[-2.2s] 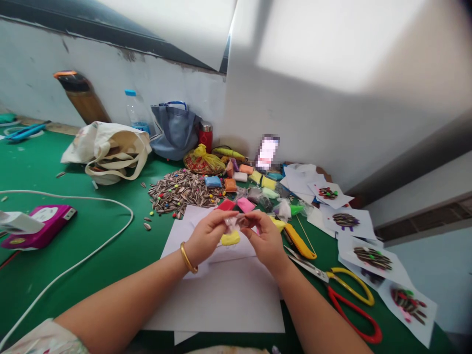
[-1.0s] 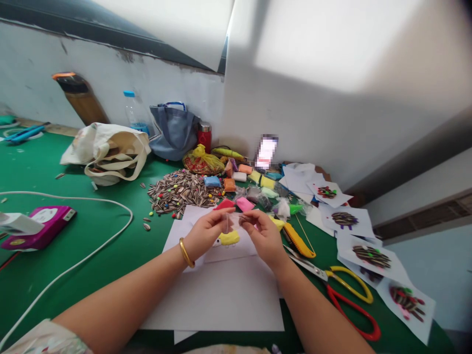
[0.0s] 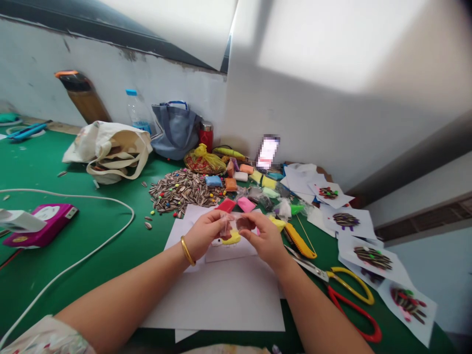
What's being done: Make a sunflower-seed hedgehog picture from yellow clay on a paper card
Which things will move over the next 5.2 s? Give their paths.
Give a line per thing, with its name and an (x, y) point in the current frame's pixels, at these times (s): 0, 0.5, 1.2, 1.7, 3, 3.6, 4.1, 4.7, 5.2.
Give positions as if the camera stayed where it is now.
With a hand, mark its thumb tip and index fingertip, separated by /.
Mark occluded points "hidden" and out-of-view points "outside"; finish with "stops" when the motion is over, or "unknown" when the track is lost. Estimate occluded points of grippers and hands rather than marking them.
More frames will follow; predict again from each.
brown clay in clear wrapper: (240, 223) (241, 222) (242, 226) (241, 224) (242, 228) (242, 225) (242, 225) (247, 220) (254, 213)
left hand: (233, 218)/(232, 221) (236, 226)/(225, 226) (233, 226)/(240, 221) (233, 228)/(238, 222) (233, 227)/(235, 221) (228, 219)/(229, 220) (230, 224)/(234, 221) (226, 215)/(224, 217) (229, 215)/(229, 214)
right hand: (239, 231)/(239, 217) (243, 227)/(239, 222) (249, 220)/(243, 221) (243, 225)/(246, 222) (242, 225)/(244, 224) (244, 223)/(244, 222) (245, 222)/(245, 221) (251, 216)/(251, 216) (258, 218)/(255, 217)

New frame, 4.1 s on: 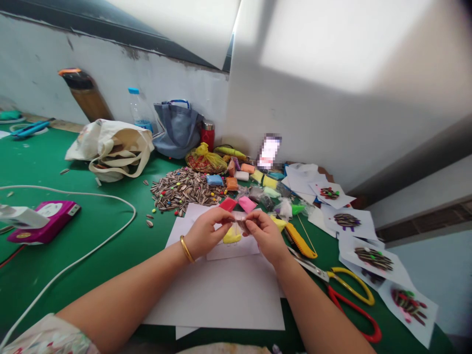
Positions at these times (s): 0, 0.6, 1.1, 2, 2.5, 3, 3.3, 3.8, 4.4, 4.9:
brown clay in clear wrapper: (243, 224) (248, 220) (254, 212) (259, 211) stops
small brown clay strip: hidden (227, 214) (229, 211) (242, 220) (246, 215) (247, 224) (243, 225) (240, 226) (243, 225) (243, 224)
left hand: (231, 222)/(235, 220) (227, 214)/(226, 216) (230, 214)/(231, 213) (233, 218)/(241, 224) (231, 214)/(234, 219) (221, 222)/(229, 222) (219, 224)/(225, 222) (223, 230)/(233, 229) (224, 228)/(230, 221) (226, 230)/(225, 223)
right hand: (247, 221)/(246, 220) (252, 215)/(252, 215) (259, 218)/(256, 217) (248, 223)/(242, 217) (250, 221)/(245, 217) (249, 226)/(245, 224) (244, 229)/(241, 224) (240, 228)/(240, 227) (245, 226)/(243, 226) (244, 226)/(243, 226)

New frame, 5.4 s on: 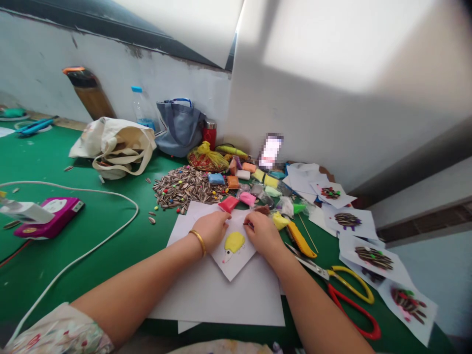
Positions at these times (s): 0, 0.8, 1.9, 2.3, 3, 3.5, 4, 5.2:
small brown clay strip: (245, 223) (237, 221) (239, 222) (236, 226) (236, 224) (233, 221) (235, 221) (241, 226)
left hand: (226, 224)/(230, 219) (225, 220)/(228, 219) (226, 221)/(229, 221) (226, 222)/(228, 221) (226, 221)/(228, 221) (226, 221)/(227, 222) (226, 221)/(228, 222) (244, 227)/(241, 237)
right hand: (247, 225)/(245, 225) (238, 222)/(234, 220) (240, 223)/(239, 222) (243, 230)/(235, 226) (247, 231)/(235, 218) (244, 231)/(232, 221) (252, 227)/(238, 219) (239, 231)/(236, 223)

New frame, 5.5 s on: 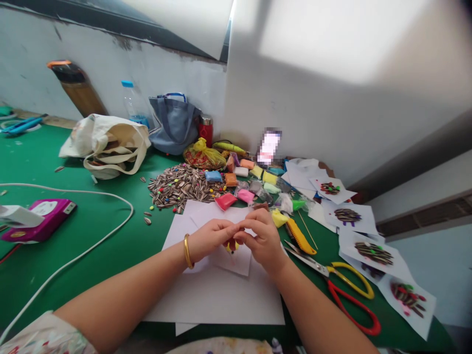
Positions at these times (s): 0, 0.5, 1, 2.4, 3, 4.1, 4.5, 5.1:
left hand: (242, 227)/(239, 245) (241, 230)/(236, 238) (241, 230)/(237, 236) stops

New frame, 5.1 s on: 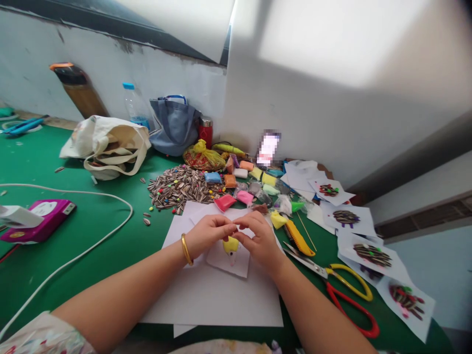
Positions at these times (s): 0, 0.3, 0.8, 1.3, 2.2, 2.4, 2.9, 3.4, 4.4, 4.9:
left hand: (239, 227)/(236, 234) (240, 228)/(237, 235) (239, 227)/(235, 236) (239, 228)/(237, 235) (239, 229)/(237, 230) (239, 226)/(236, 232) (236, 222)/(234, 229) (235, 218)/(233, 229) (238, 224)/(235, 228) (234, 219)/(232, 228)

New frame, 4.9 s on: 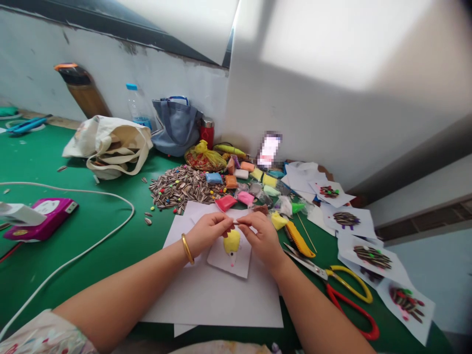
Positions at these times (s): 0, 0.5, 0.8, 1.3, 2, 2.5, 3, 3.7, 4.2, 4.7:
left hand: (235, 220)/(233, 228) (237, 223)/(235, 231) (237, 226)/(235, 228) (234, 227)/(234, 225) (236, 226)/(236, 228) (232, 226)/(234, 224) (225, 227)/(232, 223) (222, 225)/(232, 222) (224, 224)/(231, 221) (222, 225)/(229, 219)
right hand: (240, 225)/(237, 222) (238, 228)/(234, 227) (238, 226)/(235, 224) (238, 227)/(235, 222) (239, 226)/(235, 226) (238, 226)/(236, 224) (245, 220)/(240, 218) (266, 230)/(262, 228) (259, 222)/(256, 224) (254, 230)/(249, 225)

